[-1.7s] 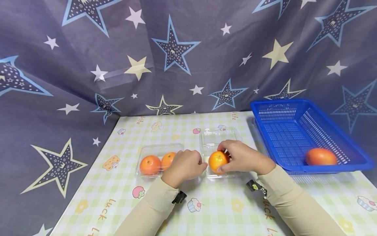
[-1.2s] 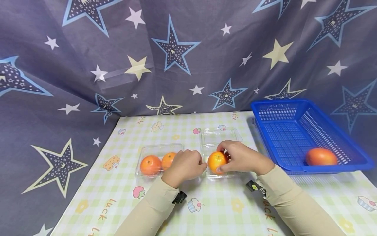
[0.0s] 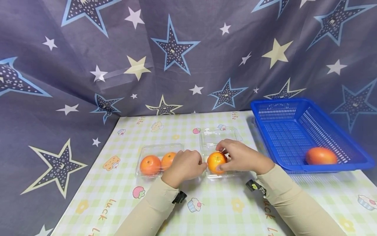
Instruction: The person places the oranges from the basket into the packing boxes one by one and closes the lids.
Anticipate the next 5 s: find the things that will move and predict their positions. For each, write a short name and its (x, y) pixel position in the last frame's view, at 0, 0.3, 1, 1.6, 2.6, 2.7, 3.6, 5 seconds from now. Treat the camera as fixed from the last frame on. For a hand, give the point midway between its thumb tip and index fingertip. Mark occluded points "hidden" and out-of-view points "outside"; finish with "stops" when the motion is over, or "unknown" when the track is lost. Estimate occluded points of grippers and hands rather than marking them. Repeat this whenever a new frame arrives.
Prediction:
right hand: (212, 159) (213, 158) (216, 150) (224, 144) (237, 138) (239, 137) (256, 130) (278, 134)

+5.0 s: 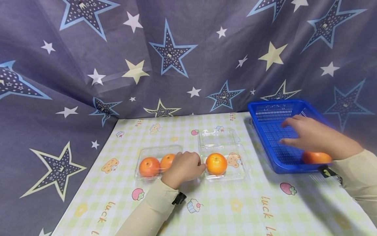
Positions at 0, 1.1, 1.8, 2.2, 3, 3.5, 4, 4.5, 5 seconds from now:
reddish orange: (318, 157) (318, 157) (315, 157) (313, 155) (313, 155) (313, 154) (312, 151) (311, 147) (307, 146)
right hand: (274, 134) (292, 145) (295, 151) (297, 153) (299, 155) (297, 154) (295, 150) (293, 143) (291, 142)

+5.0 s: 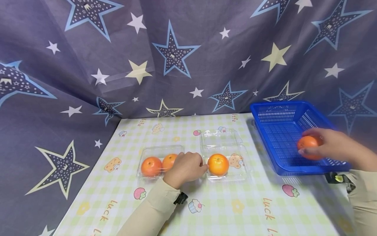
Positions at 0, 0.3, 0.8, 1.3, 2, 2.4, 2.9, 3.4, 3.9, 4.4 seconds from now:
reddish orange: (310, 147) (306, 145) (297, 144) (286, 141) (273, 141) (266, 142) (255, 145) (248, 149) (242, 153) (240, 156)
right hand: (294, 144) (289, 142) (281, 139) (272, 137) (261, 135) (252, 138) (243, 143) (236, 146) (232, 149) (230, 152)

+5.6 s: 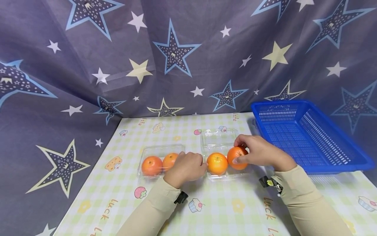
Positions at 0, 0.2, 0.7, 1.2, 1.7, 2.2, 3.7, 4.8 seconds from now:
left hand: (198, 167) (198, 167) (198, 167) (198, 167) (198, 167) (196, 153) (199, 141) (196, 139)
right hand: (230, 154) (230, 154) (230, 154) (229, 156) (229, 157) (227, 148) (237, 141) (242, 139)

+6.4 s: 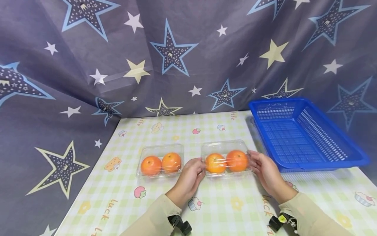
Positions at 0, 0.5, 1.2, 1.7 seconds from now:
left hand: (200, 162) (201, 168) (203, 175) (203, 175)
right hand: (245, 153) (246, 158) (245, 171) (244, 171)

